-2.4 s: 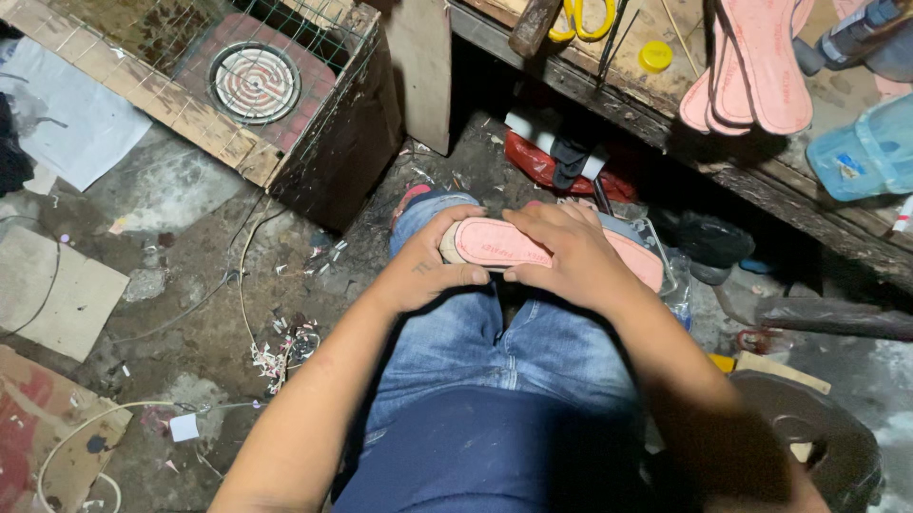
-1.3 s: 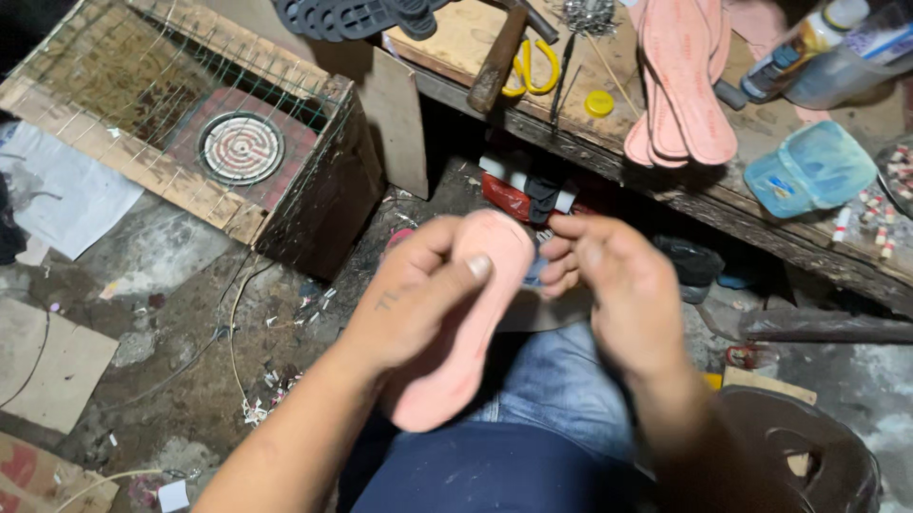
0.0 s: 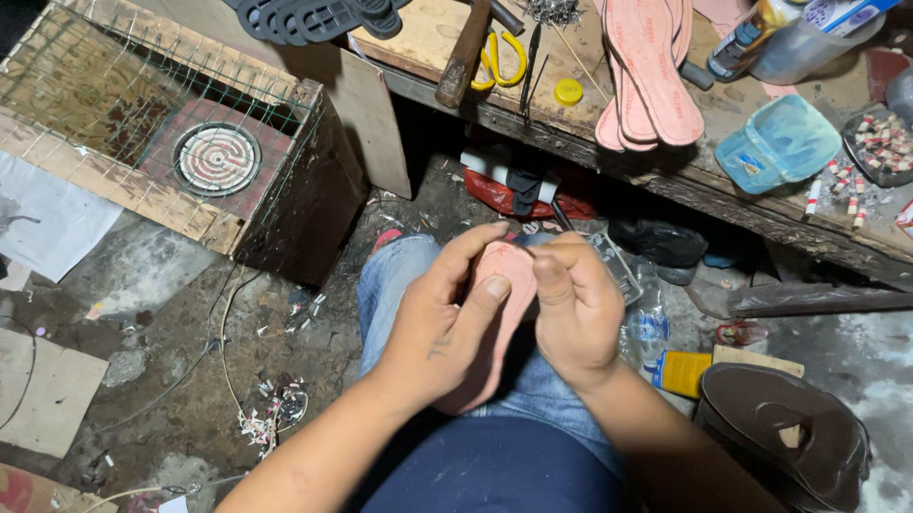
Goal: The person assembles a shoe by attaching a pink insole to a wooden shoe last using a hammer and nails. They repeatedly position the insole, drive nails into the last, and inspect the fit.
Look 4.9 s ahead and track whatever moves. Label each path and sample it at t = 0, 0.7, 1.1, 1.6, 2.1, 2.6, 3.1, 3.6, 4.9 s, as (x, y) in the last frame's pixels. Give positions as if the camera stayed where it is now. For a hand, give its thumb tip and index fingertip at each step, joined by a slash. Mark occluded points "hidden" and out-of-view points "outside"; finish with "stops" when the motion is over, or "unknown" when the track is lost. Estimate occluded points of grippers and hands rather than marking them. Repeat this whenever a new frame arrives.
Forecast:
pink insole: (499, 325) (513, 320) (502, 321) (385, 227) (370, 244) (571, 213) (571, 231) (590, 214) (490, 277)
wooden shoe last: hidden (562, 280) (562, 280) (562, 280) (562, 280) (562, 280) (562, 280) (486, 298) (480, 302)
left hand: (497, 284)/(495, 233) (436, 242)/(464, 235) (464, 267)/(430, 219) (450, 278)/(449, 252) (460, 284)/(466, 273) (503, 362)/(498, 316) (499, 330)/(492, 303) (449, 340)/(439, 273) (441, 317)/(428, 254)
right hand: (539, 261)/(527, 253) (501, 288)/(501, 224) (493, 284)/(501, 214) (491, 300)/(479, 255) (507, 274)/(499, 266) (549, 246)/(543, 219) (567, 234)/(546, 242) (571, 261)/(570, 212) (506, 316)/(487, 248)

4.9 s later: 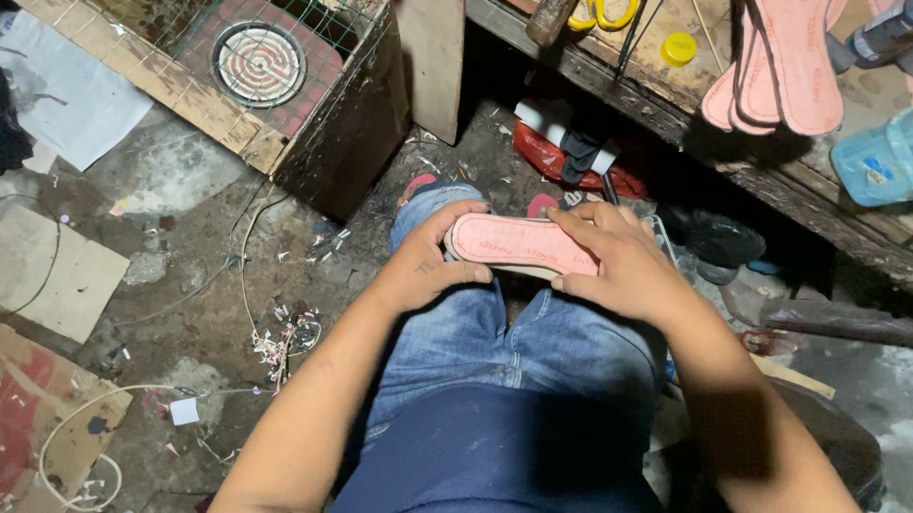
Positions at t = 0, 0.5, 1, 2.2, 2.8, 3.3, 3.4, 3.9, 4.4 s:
pink insole: (549, 247) (551, 250) (531, 255) (543, 239) (532, 238) (530, 234) (532, 235) (536, 240) (550, 247)
wooden shoe last: (531, 271) (535, 276) (547, 217) (532, 267) (501, 261) (499, 257) (500, 259) (504, 262) (538, 270)
left hand: (489, 280)/(485, 209) (479, 244)/(478, 215) (431, 257)/(436, 226) (471, 229)/(466, 211) (481, 236)/(477, 210) (483, 262)/(477, 204) (484, 263)/(477, 203) (490, 271)/(488, 213) (485, 274)/(485, 219)
right hand: (559, 290)/(552, 214) (567, 299)/(576, 204) (642, 279)/(658, 254) (642, 253)/(646, 243) (513, 271)/(519, 206) (517, 266)/(520, 207) (516, 267)/(520, 209) (516, 275)/(520, 207) (597, 162)/(616, 119)

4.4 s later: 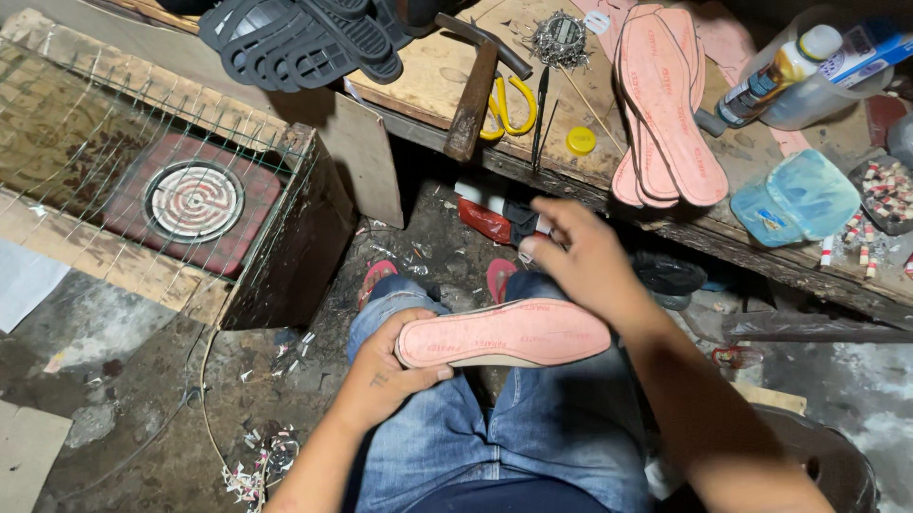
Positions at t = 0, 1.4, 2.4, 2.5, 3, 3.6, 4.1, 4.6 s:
pink insole: (504, 335) (505, 336) (502, 333) (503, 332) (503, 331) (544, 334) (526, 341) (522, 342)
wooden shoe last: (496, 361) (498, 362) (496, 360) (495, 360) (499, 358) (410, 358) stops
stack of pink insoles: (666, 105) (690, 90) stops
right hand: (528, 250)/(536, 207) (625, 123)/(624, 115) (608, 109)/(604, 99) (604, 108)/(602, 105) (630, 81)/(629, 71) (446, 339)/(444, 329) (426, 351)/(426, 344) (423, 353)/(421, 345)

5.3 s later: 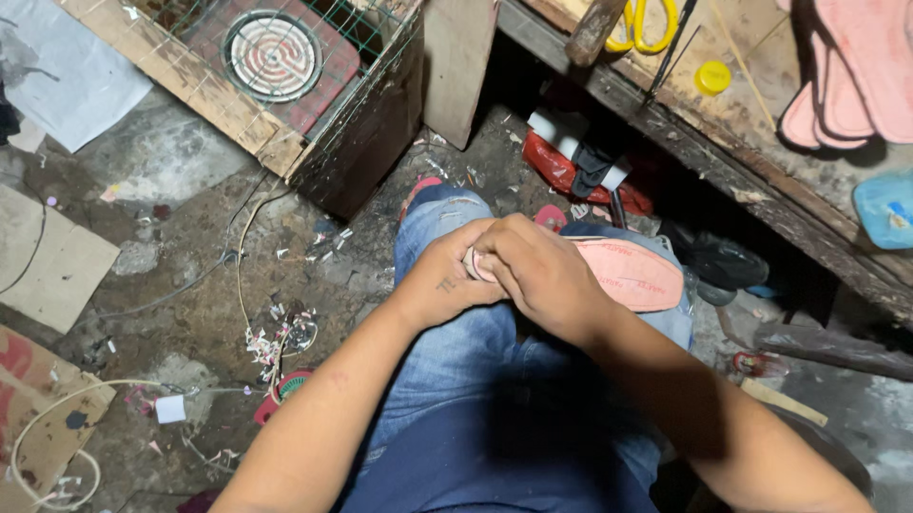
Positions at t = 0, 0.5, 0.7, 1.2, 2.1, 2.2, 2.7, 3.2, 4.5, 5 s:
pink insole: (606, 272) (606, 272) (616, 267) (562, 261) (608, 258) (606, 256) (599, 255) (583, 263) (596, 249) (580, 255)
wooden shoe last: (469, 265) (469, 262) (469, 258) (556, 288) (580, 292) (544, 281) (536, 278) (573, 287) (583, 288) (571, 284)
wooden-handled hammer: (595, 29) (595, 29) (595, 29) outside (557, 301) (579, 309) (570, 301) (539, 291) (562, 300) (529, 293)
right hand: (483, 268)/(483, 251) (481, 263)/(483, 256) (492, 254)/(493, 225) (607, 16)/(592, 33) (556, 352)/(567, 306) (556, 343)/(575, 297) (549, 335)/(565, 296) (531, 330)/(534, 310) (541, 334)/(547, 309) (526, 321)/(530, 297)

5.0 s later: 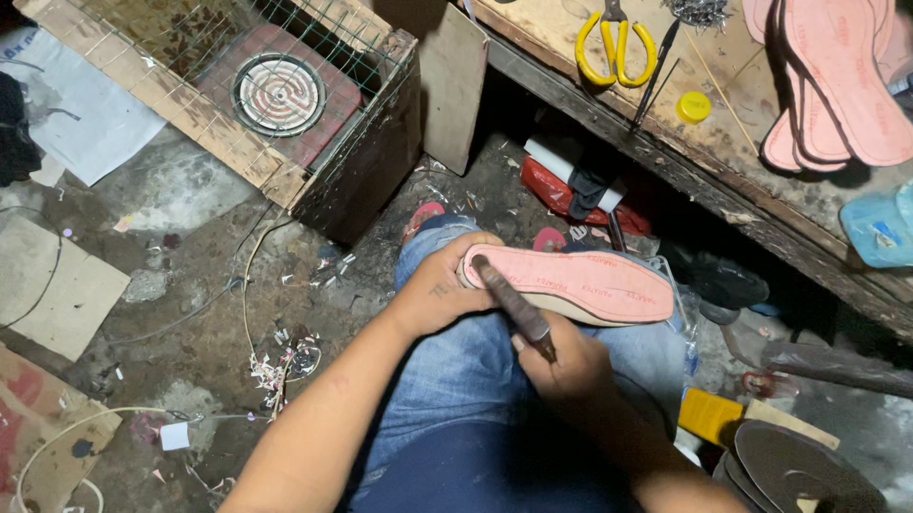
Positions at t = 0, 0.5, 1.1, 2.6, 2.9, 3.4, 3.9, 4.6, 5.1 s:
pink insole: (571, 279) (570, 278) (571, 275) (580, 273) (475, 124) (455, 267) (460, 267) (463, 205) (454, 254)
wooden shoe last: (564, 308) (556, 305) (567, 303) (578, 304) (533, 201) (445, 206) (453, 209) (508, 333) (489, 360)
wooden-handled hammer: (525, 316) (517, 331) (526, 308) (694, 353) (655, 391) (644, 384) (649, 397) (660, 410) (660, 410)
left hand: (501, 302)/(502, 250) (499, 300)/(503, 248) (503, 295)/(506, 246) (548, 303)/(585, 223) (530, 199)/(555, 191) (402, 167)/(452, 177) (411, 177)/(461, 184) (483, 310)/(505, 209) (489, 347)/(511, 240)
right hand: (521, 345)/(525, 321) (511, 358)/(527, 336) (523, 341)/(539, 318) (669, 380)/(661, 360) (655, 422)/(640, 430) (633, 418)/(660, 429) (646, 389)/(671, 381) (551, 478)/(531, 343) (541, 500)/(538, 344)

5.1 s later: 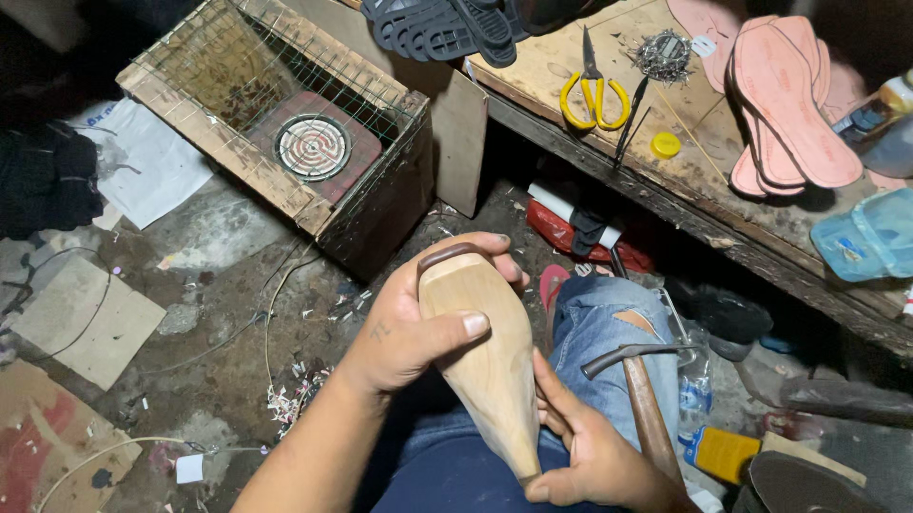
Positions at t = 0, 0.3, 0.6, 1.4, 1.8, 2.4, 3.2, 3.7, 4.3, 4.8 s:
pink insole: (451, 252) (442, 248) (448, 285) (455, 340) (460, 336) (451, 330) (487, 251) (517, 305) (523, 308) (565, 285)
wooden shoe last: (485, 356) (482, 353) (482, 334) (431, 281) (436, 283) (420, 288) (481, 349) (479, 382) (482, 380) (561, 314)
wooden-handled hammer: (648, 413) (648, 413) (648, 413) (648, 413) (648, 413) (638, 400) (654, 368) (669, 338) stops
left hand: (478, 325)/(498, 245) (479, 312)/(491, 243) (458, 255)/(477, 216) (409, 235)/(427, 237) (411, 245)/(439, 244) (394, 263)/(413, 259) (490, 310)/(517, 219) (508, 357)/(541, 253) (510, 362)/(530, 251) (556, 340)/(552, 249)
right hand: (537, 496)/(535, 357) (536, 487)/(533, 351) (549, 457)/(532, 333) (574, 401)/(564, 368) (630, 396)/(630, 371) (630, 427)/(656, 404) (583, 360)/(593, 314) (517, 352)/(518, 295) (538, 351)/(536, 308) (628, 335)/(622, 299)

